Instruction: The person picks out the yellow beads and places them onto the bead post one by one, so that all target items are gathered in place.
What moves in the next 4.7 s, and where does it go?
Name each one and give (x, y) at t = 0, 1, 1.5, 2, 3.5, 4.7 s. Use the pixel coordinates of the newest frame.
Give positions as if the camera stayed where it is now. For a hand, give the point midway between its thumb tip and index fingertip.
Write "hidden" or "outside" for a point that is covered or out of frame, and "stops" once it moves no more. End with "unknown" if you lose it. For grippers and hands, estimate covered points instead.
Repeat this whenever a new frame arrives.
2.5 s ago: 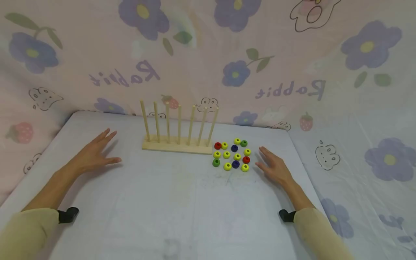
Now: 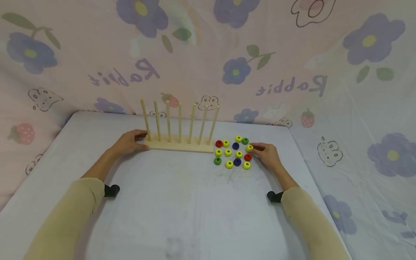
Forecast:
yellow bead: (250, 148) (252, 130) (247, 120) (237, 111) (201, 94) (165, 89)
right hand: (252, 148) (255, 130) (250, 120) (239, 110) (202, 92) (165, 88)

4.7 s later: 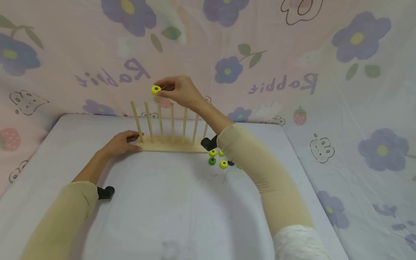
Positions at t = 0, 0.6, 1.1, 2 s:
yellow bead: (156, 90) (138, 92) (129, 97) (143, 140)
right hand: (156, 88) (137, 92) (129, 96) (133, 98)

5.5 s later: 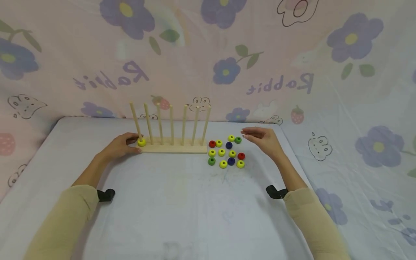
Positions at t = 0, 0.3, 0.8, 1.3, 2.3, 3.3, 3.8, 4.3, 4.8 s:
yellow bead: (240, 164) (240, 164) (240, 164) (240, 164) (240, 164) (239, 157) (237, 151) (234, 141) (232, 133)
right hand: (246, 134) (247, 144) (249, 155) (248, 162) (243, 165) (242, 158) (240, 151) (236, 142) (235, 134)

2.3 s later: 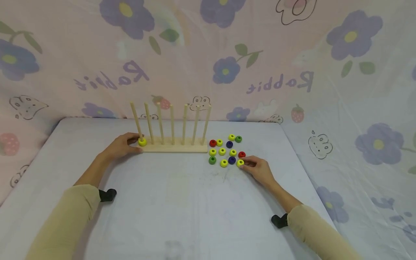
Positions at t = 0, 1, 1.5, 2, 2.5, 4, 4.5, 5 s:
yellow bead: (240, 163) (240, 156) (237, 149) (234, 140) (232, 132) (211, 101) (201, 98) (191, 96)
right hand: (243, 164) (242, 157) (240, 150) (237, 141) (235, 133) (213, 102) (202, 98) (191, 97)

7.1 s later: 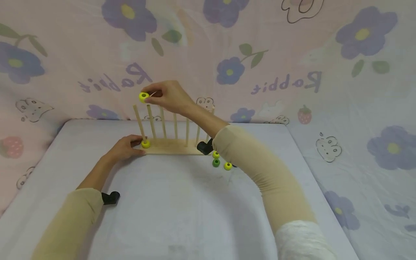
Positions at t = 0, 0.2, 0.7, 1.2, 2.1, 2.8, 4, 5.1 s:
yellow bead: (144, 97) (140, 97) (133, 99) (133, 103) (145, 141) stops
right hand: (144, 96) (140, 97) (132, 99) (133, 103) (136, 102) (153, 92) (202, 94) (233, 114)

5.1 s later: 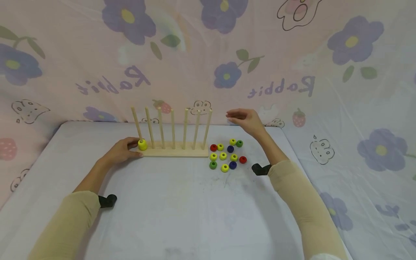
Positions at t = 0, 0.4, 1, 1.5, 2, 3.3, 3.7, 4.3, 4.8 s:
yellow bead: (233, 142) (233, 142) (233, 142) (233, 142) (233, 142) (233, 134) (232, 130) (228, 120) (222, 113)
right hand: (230, 116) (233, 124) (237, 131) (237, 136) (235, 140) (234, 134) (233, 130) (230, 119) (224, 112)

